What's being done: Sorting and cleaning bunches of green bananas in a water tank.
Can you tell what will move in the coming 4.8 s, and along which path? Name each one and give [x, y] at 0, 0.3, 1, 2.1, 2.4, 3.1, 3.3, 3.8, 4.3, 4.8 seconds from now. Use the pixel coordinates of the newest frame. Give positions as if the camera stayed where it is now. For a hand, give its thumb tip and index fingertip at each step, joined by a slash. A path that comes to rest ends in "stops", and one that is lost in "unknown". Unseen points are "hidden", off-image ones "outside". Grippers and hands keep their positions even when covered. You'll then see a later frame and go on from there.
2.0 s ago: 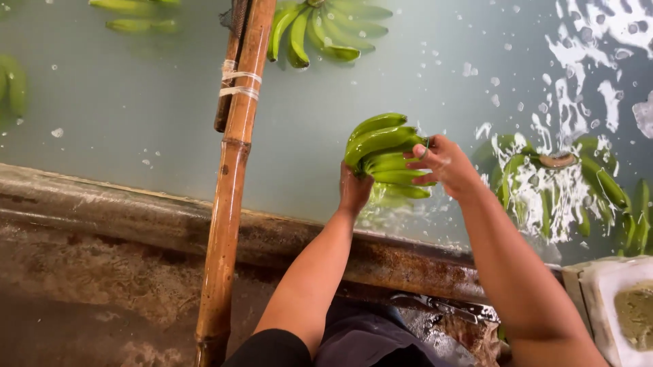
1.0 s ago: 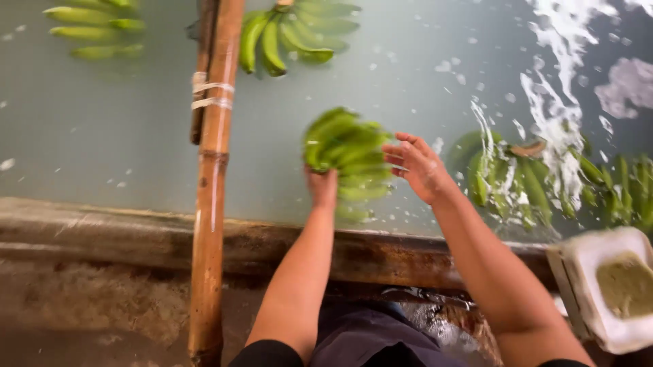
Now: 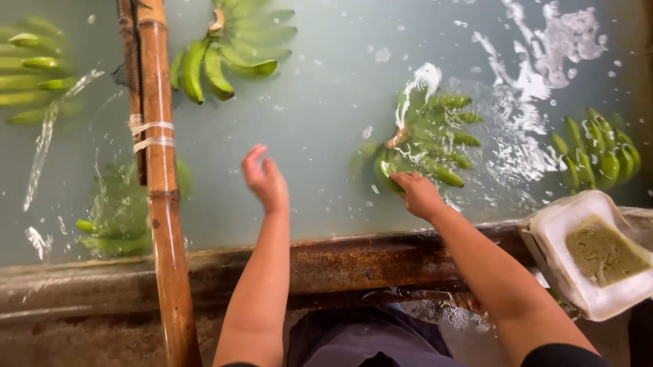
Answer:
large fan-shaped bunch of green bananas: [420, 138] [392, 141] [383, 139] [331, 148] [329, 148] [349, 126] [343, 138] [332, 142] [328, 135] [320, 146]
left hand: [266, 161]/[262, 151] [326, 150]/[332, 133] [373, 141]/[362, 138] [296, 140]/[310, 136] [297, 143]/[312, 136] [357, 129]/[349, 132] [375, 162]/[369, 156] [324, 154]/[336, 160] [318, 163]/[319, 162] [308, 168]/[309, 175]
right hand: [406, 193]/[397, 172] [428, 199]/[417, 184] [456, 216]/[456, 214] [450, 214]/[451, 213] [449, 213]/[449, 211] [454, 218]/[456, 218] [456, 220]/[456, 219] [388, 294]/[382, 279] [394, 292]/[392, 283] [399, 271]/[397, 257]

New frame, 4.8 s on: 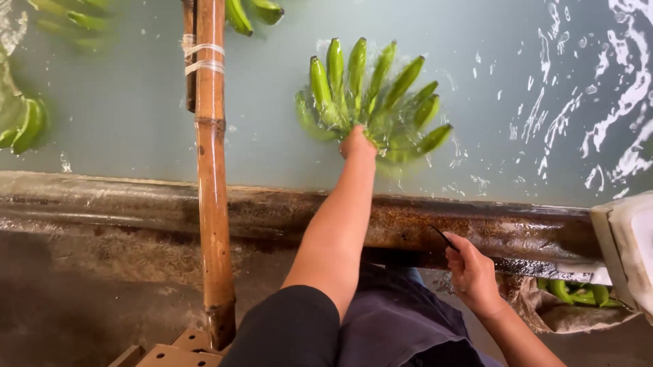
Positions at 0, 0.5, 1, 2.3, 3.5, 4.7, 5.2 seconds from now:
large fan-shaped bunch of green bananas: [372, 100] [361, 123] [378, 98] [391, 82] [372, 91] [372, 91] [351, 97]
curved knife with black handle: [447, 241] [468, 241] [427, 177] [459, 128] outside [524, 261] [521, 180]
left hand: [356, 124]/[356, 132] [333, 134]/[342, 125] [351, 121]/[347, 114] [359, 111]/[357, 110] [333, 110]/[339, 124] [265, 138]/[276, 135] [348, 133]/[352, 129]
right hand: [449, 250]/[449, 234] [467, 248]/[466, 232] [433, 190]/[424, 165] [398, 111]/[384, 100] [607, 354]/[601, 356] [533, 266]/[526, 273] [521, 184]/[516, 171]

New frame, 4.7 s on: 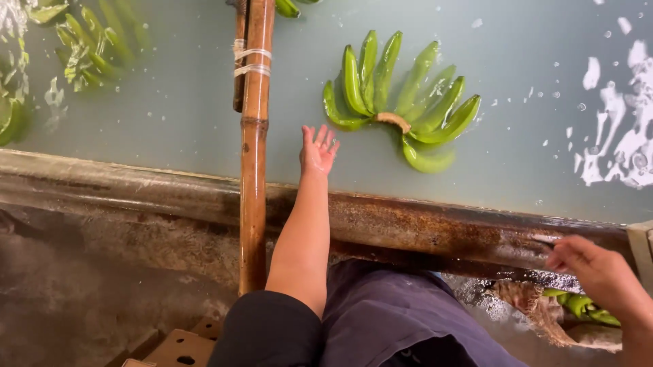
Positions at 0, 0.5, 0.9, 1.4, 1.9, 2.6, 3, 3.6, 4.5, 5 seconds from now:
large fan-shaped bunch of green bananas: [400, 100] [389, 91] [362, 86] [168, 89] stops
small bunch of green bananas: outside outside outside outside outside [607, 59] [557, 68] [468, 90] [424, 114] [428, 105]
curved knife with black handle: [551, 245] [549, 168] outside hidden hidden [590, 106] [523, 95] [565, 162] [510, 109] [496, 85]
left hand: [307, 126]/[314, 126] [384, 124]/[387, 121] [345, 131]/[352, 119] [369, 170]/[363, 154] [373, 182]/[370, 172] [363, 165]/[362, 158] [362, 159]/[362, 152] [468, 131]/[468, 106] [367, 102]/[387, 94] [370, 97]/[393, 91]
right hand: [559, 249]/[552, 256] [549, 172]/[544, 161] [634, 82]/[637, 89] outside outside [554, 91]/[566, 88] [517, 106]/[533, 97] [526, 140]/[535, 128] [485, 106]/[493, 93] [448, 86]/[440, 82]

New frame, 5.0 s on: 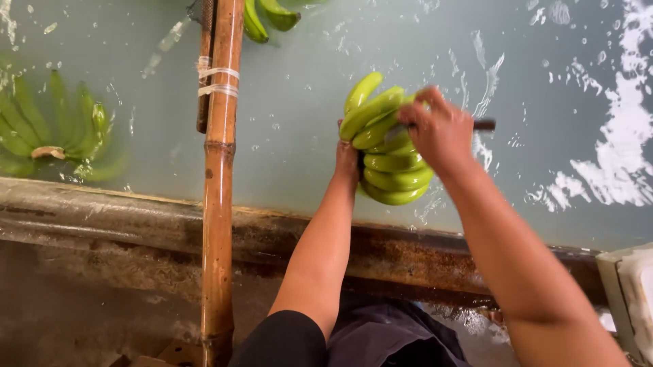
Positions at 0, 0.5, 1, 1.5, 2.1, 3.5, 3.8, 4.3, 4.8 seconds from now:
small bunch of green bananas: [388, 141] [402, 138] [395, 132] [401, 118] [383, 119] [392, 108] [395, 108] [404, 114] [390, 128]
curved knife with black handle: [459, 125] [485, 193] [457, 198] [463, 197] [481, 193] [404, 152] [399, 147] [469, 170] [511, 163]
left hand: [339, 122]/[364, 116] [351, 121]/[364, 132] [385, 137]/[384, 137] [388, 142]/[387, 133] [398, 158]/[387, 160] [374, 135]/[378, 134] [378, 135]/[380, 136] [384, 138]/[384, 137] [372, 144]/[387, 137]
right hand: [412, 122]/[403, 117] [477, 146]/[483, 156] [448, 157]/[448, 160] [453, 157]/[452, 161] [479, 154]/[476, 160] [406, 153]/[399, 142] [409, 148]/[399, 138] [417, 154]/[402, 150] [495, 126]/[512, 108]

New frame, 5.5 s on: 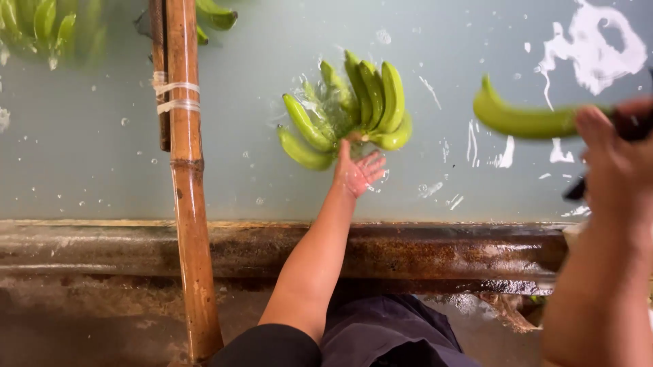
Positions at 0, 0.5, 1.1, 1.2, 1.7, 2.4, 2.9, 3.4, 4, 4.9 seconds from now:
small bunch of green bananas: [349, 110] [391, 108] [403, 148] [392, 150] [347, 191] [316, 154] [250, 157] outside stops
splayed bunch of green bananas: [214, 17] [214, 17] [214, 17] [214, 17] [214, 17] [214, 17] [214, 17] [214, 17] outside [329, 23]
curved knife with black handle: [602, 168] outside [541, 276] [521, 256] [409, 142] [494, 173] [380, 147] [455, 199] [446, 195] [456, 184]
single green banana: [525, 117] [568, 340] hidden hidden hidden hidden hidden hidden hidden hidden
left hand: [347, 141]/[362, 144] [362, 118]/[354, 107] [317, 120]/[322, 124] [305, 125]/[323, 126] [293, 145]/[326, 133] [284, 149]/[312, 143] [227, 179]/[244, 171] [263, 75]/[251, 61] [284, 35]/[279, 36] [341, 66]/[330, 45]
right hand: [582, 119]/[597, 124] [619, 337]/[630, 348] [596, 338]/[599, 344] [552, 325]/[554, 314] [341, 167]/[332, 142] [493, 144]/[493, 146] [360, 140]/[354, 135] [450, 195]/[446, 183] [442, 193]/[440, 179] [447, 183]/[444, 169]

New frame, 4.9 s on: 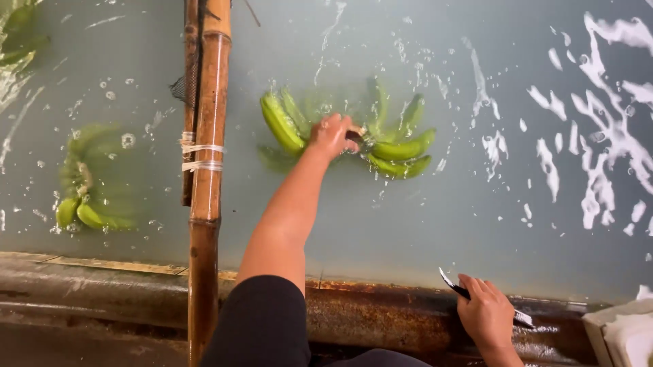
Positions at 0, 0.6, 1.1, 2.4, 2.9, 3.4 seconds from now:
splayed bunch of green bananas: [349, 133] [375, 153] [350, 163] [341, 163] [337, 173] [330, 212]
curved knife with black handle: [474, 297] [475, 294] [479, 291] [481, 292] [481, 291] [413, 287]
left hand: [357, 149]/[348, 127] [330, 134]/[342, 148] [327, 148]/[337, 148] [319, 165]/[333, 154] [315, 173]/[331, 161] [272, 184]/[288, 170]
right hand: [465, 293]/[461, 277] [467, 291]/[461, 274] [470, 284]/[464, 269] [468, 284]/[464, 268] [470, 280]/[466, 262] [404, 273]/[380, 261]

